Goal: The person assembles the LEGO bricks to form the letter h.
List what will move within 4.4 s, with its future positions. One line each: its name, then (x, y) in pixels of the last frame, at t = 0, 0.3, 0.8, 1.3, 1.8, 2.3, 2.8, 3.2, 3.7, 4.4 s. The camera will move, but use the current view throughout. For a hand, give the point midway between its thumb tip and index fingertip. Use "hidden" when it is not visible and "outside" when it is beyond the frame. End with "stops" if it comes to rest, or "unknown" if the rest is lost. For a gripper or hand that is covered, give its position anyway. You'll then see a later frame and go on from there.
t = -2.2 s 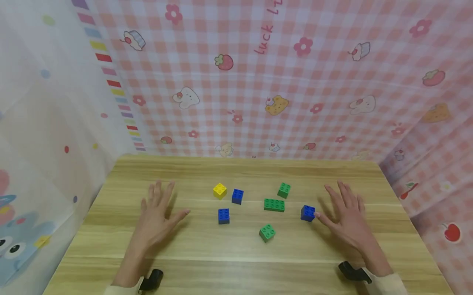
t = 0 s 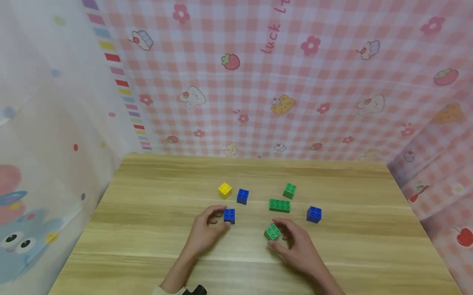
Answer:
blue square brick: (229, 216) (229, 216) (232, 217) (237, 221) (240, 223) (241, 224) (244, 225) stops
green square brick: (272, 233) (272, 232) (272, 231) (275, 228) (274, 224) (271, 222) (266, 221) (261, 221) (254, 221) (250, 222)
left hand: (228, 212) (229, 212) (232, 214) (237, 218) (240, 221) (241, 221) (244, 223) stops
right hand: (268, 227) (267, 228) (267, 227) (270, 223) (269, 219) (266, 217) (262, 217) (256, 217) (251, 217) (246, 218)

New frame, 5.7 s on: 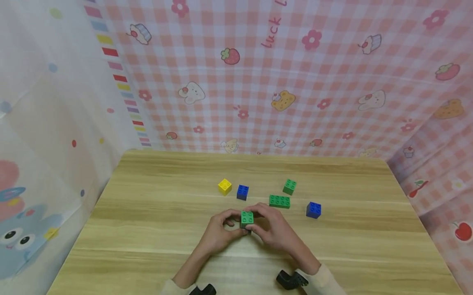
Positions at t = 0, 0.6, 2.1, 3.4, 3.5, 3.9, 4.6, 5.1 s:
blue square brick: (248, 229) (248, 230) (247, 230) (229, 226) (228, 226) (222, 223) (217, 222) (216, 222)
green square brick: (247, 219) (247, 219) (247, 220) (227, 215) (225, 215) (219, 213) (214, 211) (214, 211)
left hand: (246, 220) (246, 220) (245, 221) (227, 218) (225, 217) (220, 215) (215, 214) (214, 207)
right hand: (243, 216) (243, 217) (251, 216) (292, 203) (295, 202) (304, 201) (308, 204) (310, 205)

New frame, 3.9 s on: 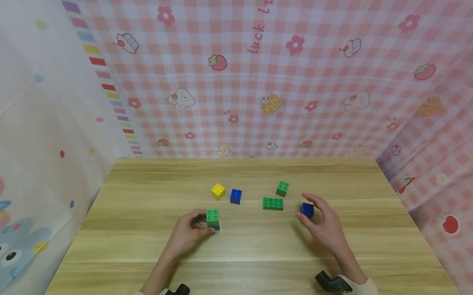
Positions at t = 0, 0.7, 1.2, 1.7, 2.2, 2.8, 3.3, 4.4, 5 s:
blue square brick: (307, 210) (307, 209) (306, 209) (306, 210) (305, 211) (303, 212) (304, 212) (301, 213) (295, 213)
blue square brick: (236, 196) (236, 196) (236, 196) (236, 196) (236, 196) (236, 196) (239, 196) (249, 207) (253, 217)
left hand: (214, 220) (208, 219) (207, 212) (213, 200) (233, 192) (243, 190) (244, 192) (249, 203) (252, 213)

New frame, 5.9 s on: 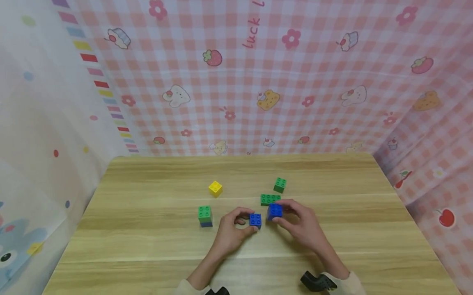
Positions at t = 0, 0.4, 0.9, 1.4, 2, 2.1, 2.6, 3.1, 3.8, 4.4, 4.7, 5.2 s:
blue square brick: (275, 211) (268, 212) (263, 215) stops
left hand: (254, 217) (255, 217) (257, 218) (258, 218) (258, 218) (258, 218) (258, 218) (258, 218) (258, 218) (249, 212) (245, 209) (231, 203)
right hand: (271, 208) (265, 210) (260, 212) (259, 213) (258, 214) (258, 214) (258, 214) (258, 214) (261, 212) (264, 210) (266, 209) (271, 203)

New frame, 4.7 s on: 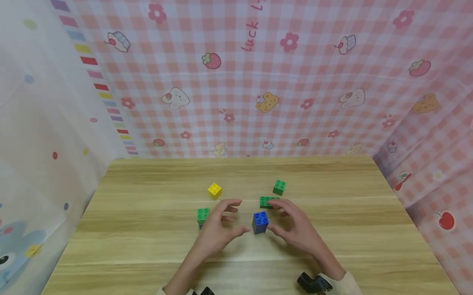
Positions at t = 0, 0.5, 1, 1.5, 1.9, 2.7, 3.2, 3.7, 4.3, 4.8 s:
blue square brick: (205, 226) (205, 226) (205, 226) (205, 226) (208, 227) (214, 228) (219, 229) (225, 230) (230, 231) (234, 232)
green square brick: (202, 216) (202, 216) (202, 216) (202, 216) (203, 215) (210, 217) (215, 218) (221, 220) (227, 220) (232, 221)
left hand: (244, 211) (230, 205) (208, 201) (206, 208) (208, 212) (215, 216) (220, 218) (225, 219) (231, 220) (235, 221)
right hand: (265, 211) (271, 206) (271, 201) (268, 201) (267, 200) (267, 201) (270, 201) (272, 201) (270, 200) (264, 201)

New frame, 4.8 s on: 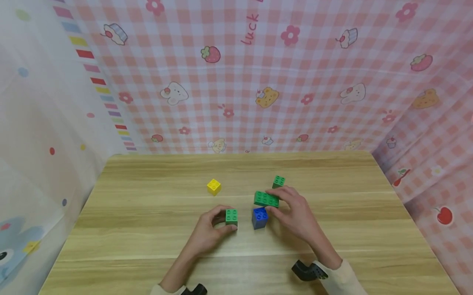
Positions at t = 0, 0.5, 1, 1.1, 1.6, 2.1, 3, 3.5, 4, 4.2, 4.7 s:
blue square brick: (234, 228) (237, 228) hidden hidden hidden hidden hidden (244, 227) stops
green square brick: (231, 217) (235, 217) (236, 217) (236, 217) (240, 220) (240, 222) (243, 222) stops
long green brick: (266, 199) (259, 205) (252, 209) (252, 210) stops
left hand: (234, 217) (238, 216) (240, 215) (241, 215) (243, 216) (244, 217) (243, 214) stops
right hand: (264, 197) (256, 202) (249, 207) (249, 207) (246, 209) (246, 210) (247, 211) (246, 211) (252, 210) stops

